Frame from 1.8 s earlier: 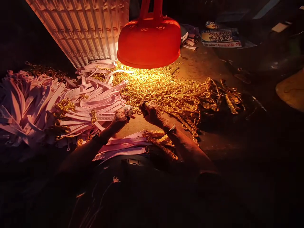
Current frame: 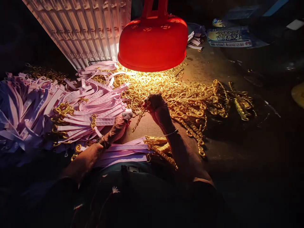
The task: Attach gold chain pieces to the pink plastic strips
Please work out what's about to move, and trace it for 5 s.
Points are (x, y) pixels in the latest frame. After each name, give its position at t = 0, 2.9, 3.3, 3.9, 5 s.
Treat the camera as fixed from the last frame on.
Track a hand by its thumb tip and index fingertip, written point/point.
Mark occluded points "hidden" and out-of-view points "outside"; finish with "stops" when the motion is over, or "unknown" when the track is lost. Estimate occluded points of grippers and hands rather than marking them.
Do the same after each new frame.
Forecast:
gold chain piece: (140, 118) hidden (159, 159) (158, 156) (158, 145)
pink plastic strip: hidden (108, 165) (107, 164) (108, 161) (115, 151)

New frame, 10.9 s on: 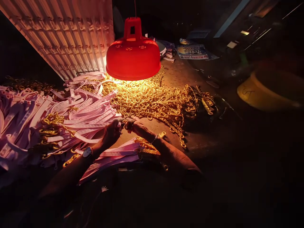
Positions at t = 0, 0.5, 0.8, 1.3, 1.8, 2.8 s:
gold chain piece: (123, 125) (122, 124) (120, 127) (119, 124) (122, 124) (145, 146)
left hand: (122, 125)/(123, 125) (124, 125)/(119, 130) (123, 127)/(121, 128) (121, 114)/(123, 117) (126, 124)/(122, 125) (127, 148)/(122, 153)
right hand: (125, 121)/(127, 122) (126, 123)/(128, 124) (126, 117)/(129, 119) (125, 114)/(127, 115) (126, 118)/(126, 120) (124, 150)/(126, 144)

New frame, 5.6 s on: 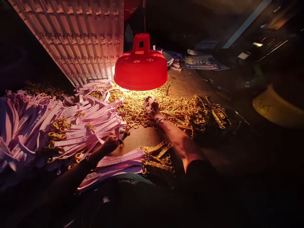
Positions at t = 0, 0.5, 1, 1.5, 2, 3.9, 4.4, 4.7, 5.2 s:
gold chain piece: (126, 132) (123, 132) (121, 131) (119, 141) (119, 143) (131, 135) (131, 129) (131, 125) (131, 130)

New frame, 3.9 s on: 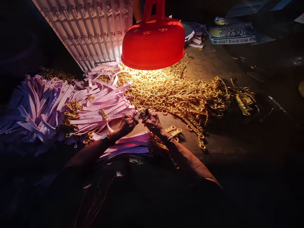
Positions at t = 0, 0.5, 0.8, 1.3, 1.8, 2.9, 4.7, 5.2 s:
gold chain piece: (139, 118) (139, 112) (140, 109) (139, 113) (139, 113) (153, 140) hidden hidden
gold chain piece: hidden hidden hidden hidden hidden hidden (190, 100) (132, 115)
left hand: (143, 115)/(135, 121) (138, 108)/(137, 111) (136, 104)/(137, 108) (140, 112)/(138, 114) (142, 113)/(137, 117) (141, 140)/(136, 144) (119, 120)/(122, 116) (139, 118)/(135, 118)

